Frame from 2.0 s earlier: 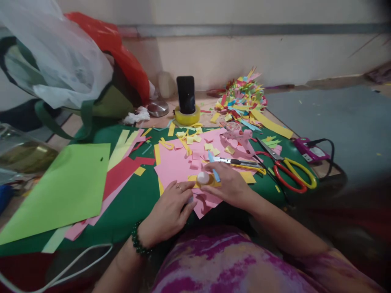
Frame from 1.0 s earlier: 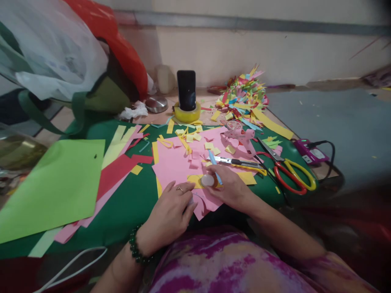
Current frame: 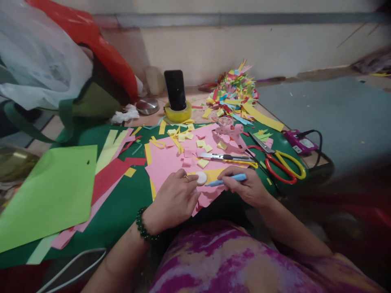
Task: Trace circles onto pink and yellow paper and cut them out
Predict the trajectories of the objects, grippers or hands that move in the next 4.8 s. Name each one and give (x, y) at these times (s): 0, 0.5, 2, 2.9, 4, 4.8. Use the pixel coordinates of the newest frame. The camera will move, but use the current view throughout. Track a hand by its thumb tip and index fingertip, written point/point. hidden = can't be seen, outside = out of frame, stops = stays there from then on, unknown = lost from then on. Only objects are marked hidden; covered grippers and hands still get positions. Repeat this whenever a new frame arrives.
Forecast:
blue marker pen: (227, 181) (226, 168) (225, 163) (221, 166) (220, 160) (223, 163)
white bottle cap: (201, 177) (202, 177) (216, 173) (213, 175) (214, 175) (213, 167)
left hand: (200, 191)/(198, 197) (201, 191)/(199, 196) (196, 196)/(195, 206) (197, 196)/(196, 203) (213, 199)/(215, 186) (206, 195)/(207, 199)
right hand: (223, 176)/(219, 182) (220, 163)/(219, 168) (219, 177)/(213, 164) (214, 177)/(210, 167) (213, 152)/(215, 165) (215, 171)/(213, 167)

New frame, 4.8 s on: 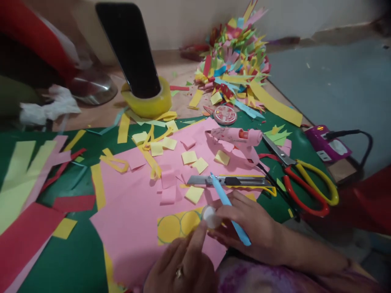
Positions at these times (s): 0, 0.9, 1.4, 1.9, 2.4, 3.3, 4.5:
blue marker pen: (229, 208) (228, 209) (226, 207) (226, 210) (237, 212) (210, 207) outside
white bottle cap: (211, 216) (211, 218) (214, 223) (213, 225) (216, 230) (213, 220) (213, 226)
left hand: (201, 259)/(204, 261) (203, 259)/(205, 256) (207, 257)/(207, 262) (209, 262)/(207, 264) (211, 263)/(207, 264) (214, 264)/(211, 264) (213, 266)/(211, 269)
right hand: (215, 222)/(213, 221) (212, 221)/(210, 220) (216, 232)/(212, 218) (212, 236)/(212, 220) (226, 227)/(220, 223) (198, 207)/(209, 217) (260, 283)/outside

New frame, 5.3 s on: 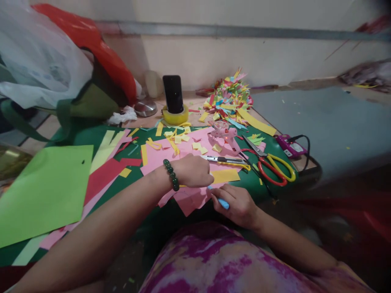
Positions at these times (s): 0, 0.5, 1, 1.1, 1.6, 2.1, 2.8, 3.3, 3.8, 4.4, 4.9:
blue marker pen: (219, 200) (234, 170) (234, 161) (233, 166) (229, 168) (230, 170) (225, 159) (222, 158) (243, 186) (222, 195) (269, 184)
right hand: (213, 194)/(210, 194) (223, 176)/(223, 167) (221, 174)/(223, 160) (223, 176)/(223, 163) (219, 177)/(219, 165) (219, 177)/(220, 166) (220, 152)/(224, 162) (218, 152)/(224, 161) (239, 182)/(236, 185) (218, 189)/(215, 189) (260, 179)/(254, 184)

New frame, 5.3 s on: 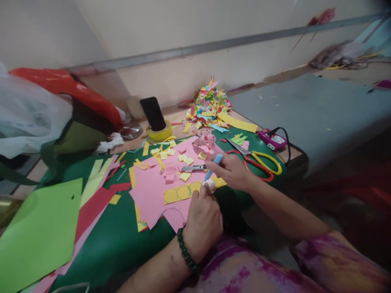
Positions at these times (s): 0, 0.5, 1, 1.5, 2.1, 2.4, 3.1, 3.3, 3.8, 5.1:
blue marker pen: (213, 168) (198, 170) (221, 168) (233, 164) (226, 173) (227, 174) (264, 169) (235, 169) (229, 172) (216, 164)
white bottle cap: (209, 186) (210, 184) (208, 184) (222, 173) (220, 179) (220, 180) (221, 178) (224, 177) (220, 179) (220, 180)
left hand: (215, 208)/(211, 206) (215, 208)/(213, 210) (212, 205)/(212, 201) (201, 201)/(202, 208) (201, 202)/(202, 206) (212, 200)/(213, 197) (223, 198)/(222, 204) (224, 202)/(224, 204) (224, 207)/(226, 208) (226, 203)/(227, 205)
right hand: (205, 163)/(213, 174) (191, 167)/(202, 173) (211, 177)/(211, 170) (223, 177)/(221, 167) (220, 181)/(216, 174) (220, 182)/(217, 174) (256, 173)/(252, 169) (232, 178)/(227, 171) (224, 182)/(219, 175) (207, 159)/(222, 167)

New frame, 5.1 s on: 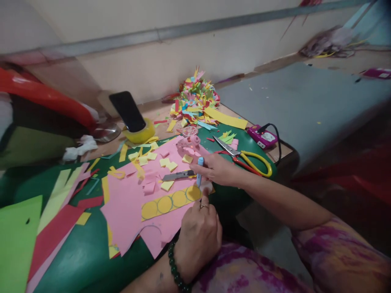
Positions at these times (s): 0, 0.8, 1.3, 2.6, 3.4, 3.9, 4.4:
blue marker pen: (199, 173) (194, 170) (230, 181) (230, 177) (219, 175) (217, 174) hidden
left hand: (212, 215)/(214, 216) (212, 216)/(212, 216) (209, 210)/(209, 212) (205, 193)/(196, 200) (209, 214)/(206, 217) (212, 221)/(209, 218) (211, 221)/(207, 219)
right hand: (189, 166)/(206, 175) (185, 166)/(197, 174) (224, 173)/(227, 186) (221, 172)/(226, 182) (211, 169)/(216, 178) (208, 168)/(218, 180) unknown

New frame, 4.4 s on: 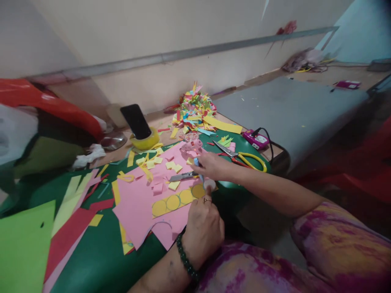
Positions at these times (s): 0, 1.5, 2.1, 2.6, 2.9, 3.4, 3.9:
blue marker pen: hidden (206, 244) (199, 266) (220, 224) (230, 204) (213, 190) (201, 194)
left hand: (217, 214)/(213, 214) (178, 261)/(185, 239) (155, 258)/(168, 223) (161, 259)/(173, 224) (166, 215)/(161, 199) (157, 215)/(151, 218) (155, 215)/(146, 220)

